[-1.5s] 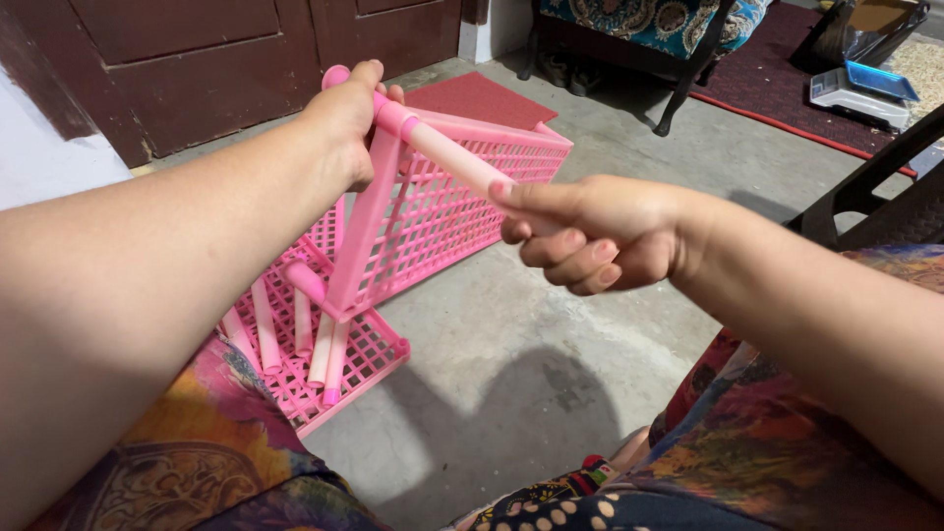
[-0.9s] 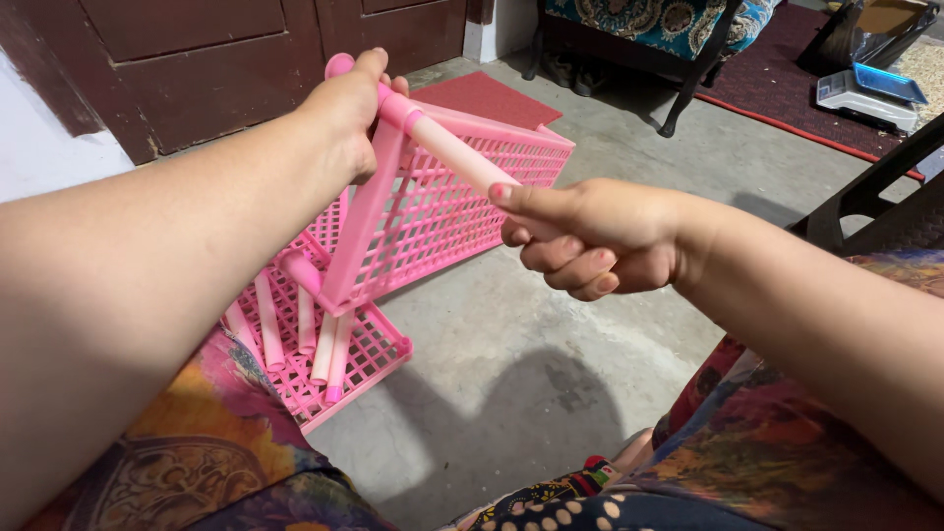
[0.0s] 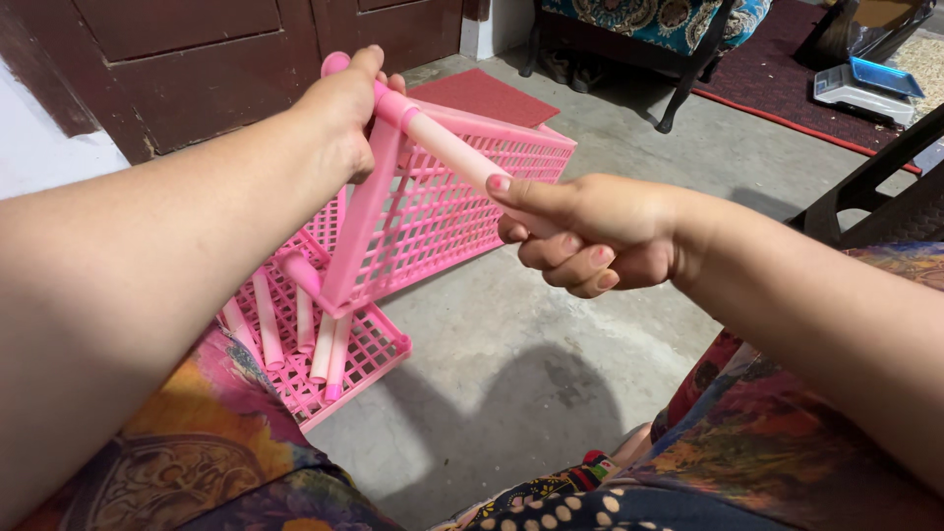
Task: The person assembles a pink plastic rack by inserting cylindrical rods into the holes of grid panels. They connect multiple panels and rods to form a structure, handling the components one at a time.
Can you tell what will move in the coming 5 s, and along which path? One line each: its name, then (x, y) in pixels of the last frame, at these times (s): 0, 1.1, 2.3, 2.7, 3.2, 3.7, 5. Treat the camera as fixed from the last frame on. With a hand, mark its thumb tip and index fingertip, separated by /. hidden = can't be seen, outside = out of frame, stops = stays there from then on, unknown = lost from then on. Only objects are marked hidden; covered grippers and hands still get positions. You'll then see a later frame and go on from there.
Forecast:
pink grid panel with feet: (440, 199) (440, 205) (442, 211) (445, 215) (448, 235) (448, 228) (456, 60)
pale pink rod: (476, 170) (479, 178) (481, 189) (489, 190) (493, 221) (493, 223) (431, 106)
left hand: (378, 50)/(380, 82) (379, 53)/(381, 86) (383, 72)/(386, 101) (386, 78)/(389, 106) (381, 120)/(386, 143) (381, 117)/(392, 145) (190, 221)/(195, 228)
right hand: (499, 182)/(530, 235) (501, 185)/(532, 246) (502, 188)/(533, 254) (512, 181)/(541, 248) (491, 223)/(550, 268) (517, 210)/(542, 274) (421, 141)/(450, 167)

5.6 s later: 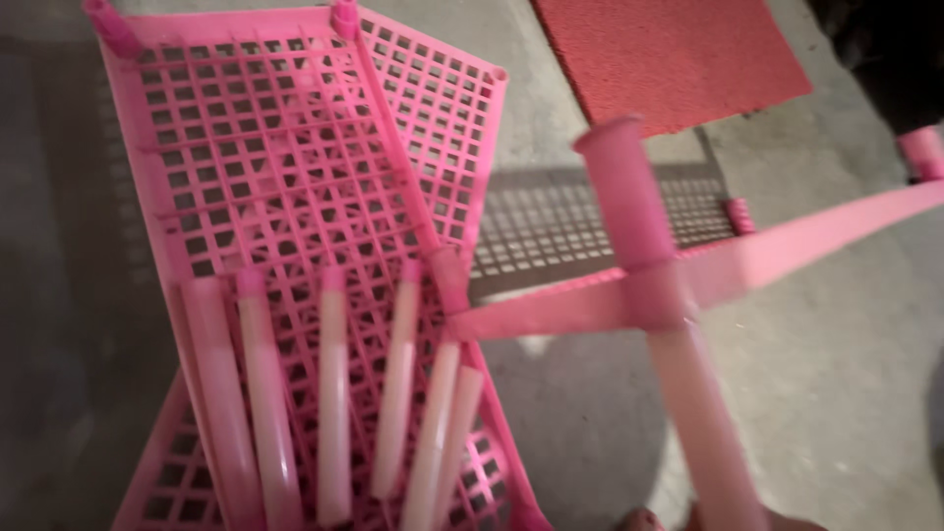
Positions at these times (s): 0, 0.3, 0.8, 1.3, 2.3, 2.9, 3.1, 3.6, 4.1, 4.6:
pink grid panel with feet: (708, 273) (724, 283) (636, 235) (550, 265) (538, 277) (541, 274) (543, 275) (559, 230) (585, 208) (591, 186)
pale pink rod: (705, 428) (787, 446) (656, 396) (565, 282) (584, 273) (613, 264) (619, 272) (640, 203) (700, 188) (729, 172)
bright pink rod: hidden hidden hidden (281, 243) (474, 293) (498, 287) (500, 289) (532, 247) (573, 239) (651, 208)
left hand: (345, 241)/(343, 245) (349, 240)/(348, 245) (331, 225)/(330, 229) (345, 222)/(345, 229) (520, 276)/(506, 273) (542, 268)/(525, 264) (546, 272)/(526, 266) (541, 232)/(531, 197) (576, 213)/(577, 199) (587, 154)/(550, 92)
right hand: (628, 473)/(648, 492) (629, 466)/(647, 482) (633, 463)/(650, 470) (574, 312)/(589, 322) (580, 310)/(602, 318) (608, 306)/(645, 310) (614, 311)/(649, 313) (626, 235)/(664, 235) (569, 246)/(584, 229) (626, 237)/(620, 240)

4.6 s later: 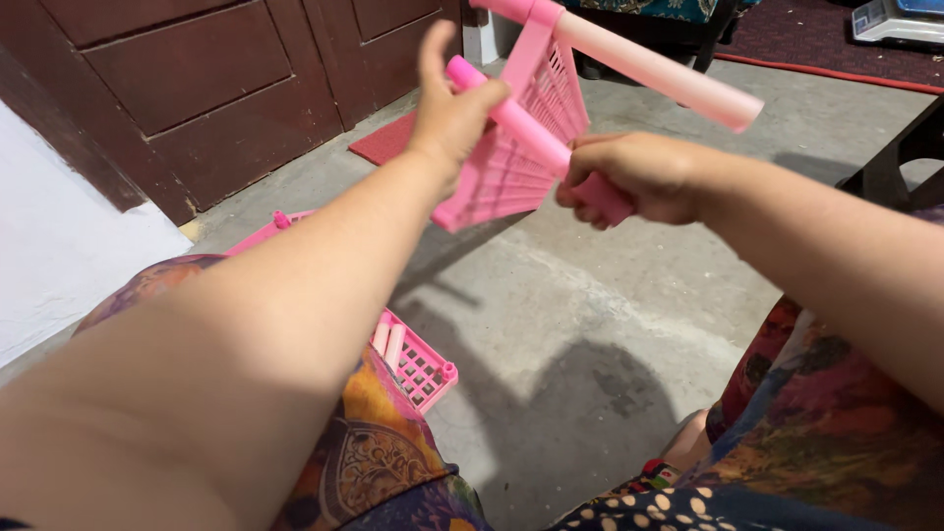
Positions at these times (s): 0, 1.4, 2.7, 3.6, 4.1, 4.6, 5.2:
pink grid panel with feet: (519, 125) (511, 103) stops
pale pink rod: (658, 71) hidden hidden hidden (705, 4) outside outside
bright pink rod: (538, 140) (583, 78) (599, 193) (589, 192) (589, 215) (585, 202) (582, 210)
left hand: (503, 90)/(446, 29) (502, 207)/(489, 177) (492, 197)/(484, 175) (489, 200)/(481, 178) (492, 213)/(485, 190) stops
right hand: (566, 172)/(562, 176) (589, 128)/(579, 131) (581, 195)/(628, 231) (574, 193)/(620, 231) (570, 226)/(599, 246) (571, 235)/(603, 230) (576, 241)/(600, 239)

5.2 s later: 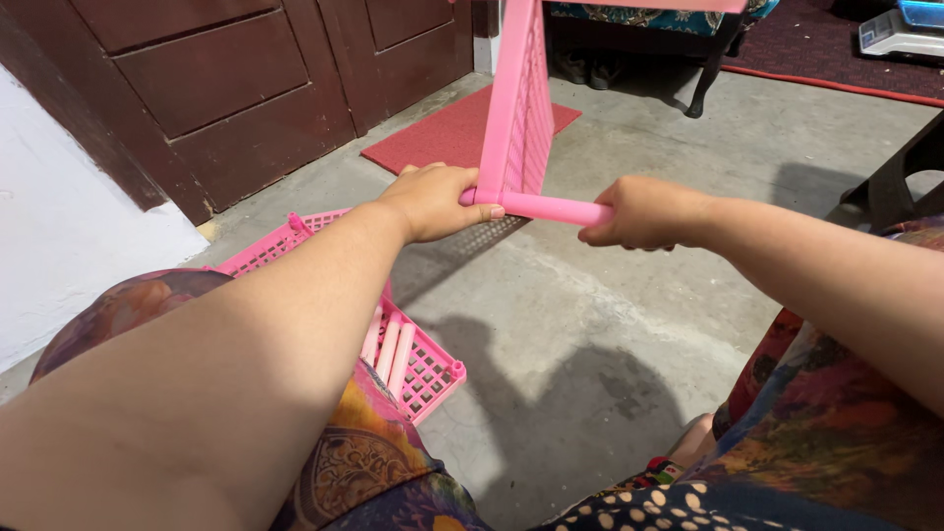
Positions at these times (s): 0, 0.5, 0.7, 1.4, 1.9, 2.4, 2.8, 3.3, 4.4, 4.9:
pink grid panel with feet: (516, 106) (504, 145) (505, 151) (503, 150) (507, 148) (520, 128) (577, 99) (536, 126) (521, 139) (516, 133)
pale pink rod: (649, 4) (614, 26) (616, 52) (600, 29) (612, 35) (639, 29) (720, 19) (642, 20) (631, 34) (659, 34)
bright pink rod: (590, 214) (591, 252) (586, 267) (582, 253) (589, 252) (585, 245) (597, 217) (580, 240) (564, 244) (559, 247)
left hand: (501, 217)/(491, 198) (502, 267)/(495, 245) (504, 279)/(488, 263) (506, 274)/(482, 254) (505, 268)/(489, 240) (496, 244)/(479, 198) (451, 155)/(468, 176) (434, 178)/(450, 192) (418, 188)/(441, 208) (411, 179)/(433, 204)
right hand: (585, 244)/(608, 242) (584, 283)/(606, 282) (581, 296)/(605, 290) (586, 275)/(600, 273) (584, 278)/(607, 276) (572, 277)/(602, 277) (576, 251)/(605, 246) (575, 268)/(599, 269) (573, 271)/(589, 273) (558, 276)/(582, 275)

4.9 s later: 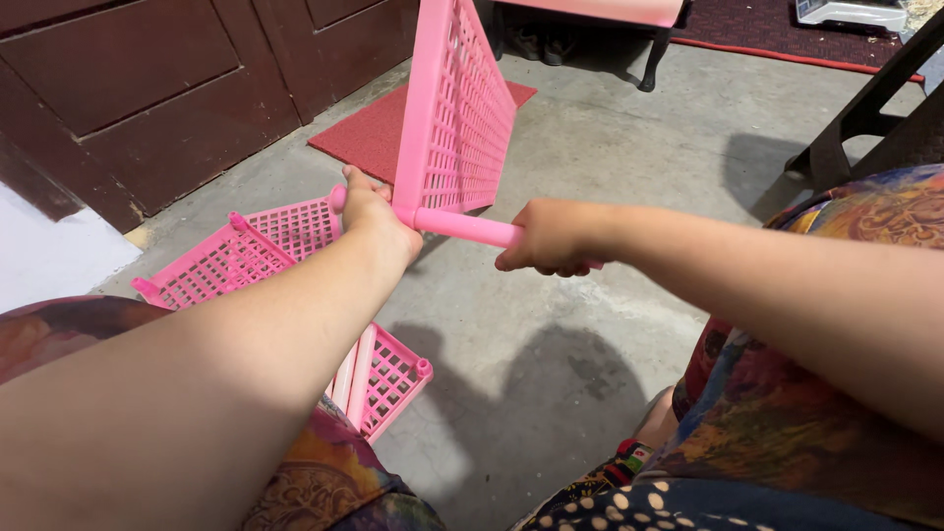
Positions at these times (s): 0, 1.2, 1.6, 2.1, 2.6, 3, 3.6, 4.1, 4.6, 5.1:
pink grid panel with feet: (454, 115) (441, 107) (428, 101) (437, 107) (435, 104) (434, 102) (444, 113) (438, 108) (474, 91) (458, 102)
pale pink rod: (597, 7) hidden hidden hidden hidden hidden outside outside outside outside
bright pink rod: (506, 236) (514, 205) (505, 177) (510, 183) (508, 198) (503, 199) (496, 232) (493, 231) (562, 185) (553, 212)
left hand: (346, 168)/(372, 194) (331, 164)/(376, 176) (317, 151)/(359, 167) (321, 152)/(363, 171) (325, 156)/(366, 175) (322, 152)/(360, 175) (329, 151)/(365, 171) (336, 159)/(370, 177) (453, 150)/(426, 157) (481, 193)/(445, 231)
right hand: (506, 267)/(531, 263) (588, 134)/(561, 184) (625, 92)/(592, 143) (615, 106)/(577, 159) (602, 116)/(576, 164) (621, 113)/(599, 155) (492, 216)/(506, 261) (486, 258)/(519, 261) (549, 227)/(583, 221) (553, 242)/(578, 238)

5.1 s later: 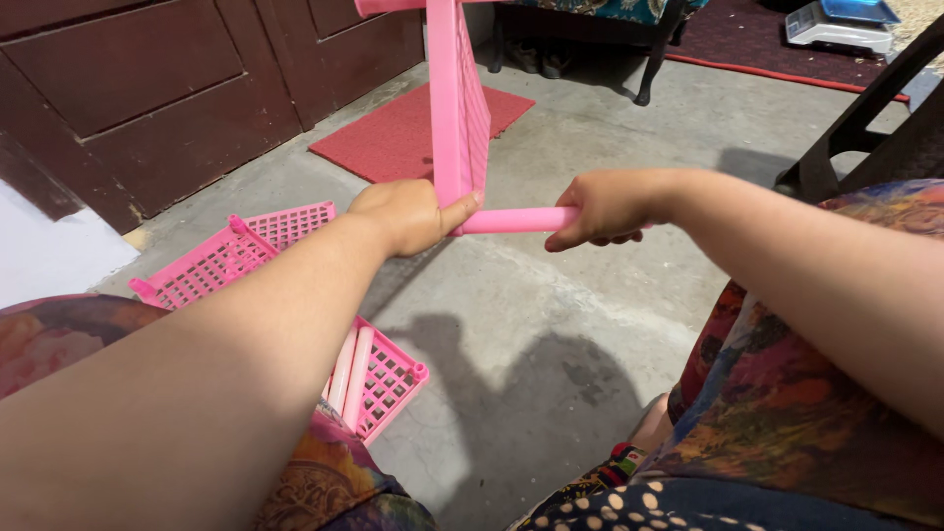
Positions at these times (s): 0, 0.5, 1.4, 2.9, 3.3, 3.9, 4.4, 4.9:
pink grid panel with feet: (460, 111) (460, 106) (455, 115) (439, 103) (442, 103) (445, 105) (453, 120) (453, 120)
pale pink rod: outside outside outside hidden hidden hidden (571, 15) (567, 14)
bright pink rod: (552, 220) (549, 221) (546, 219) (544, 180) (539, 197) (540, 202) (542, 244) (540, 245)
left hand: (481, 200)/(445, 237) (478, 203)/(434, 237) (472, 201)/(441, 227) (465, 177)/(429, 206) (464, 187)/(426, 216) (464, 193)/(425, 213) (467, 220)/(431, 247) (468, 219)/(435, 248)
right hand: (552, 249)/(577, 246) (553, 245)/(569, 240) (550, 241)/(561, 232) (618, 96)/(582, 145) (604, 100)/(573, 152) (608, 114)/(581, 157) (534, 283)/(572, 282) (535, 282)/(574, 269)

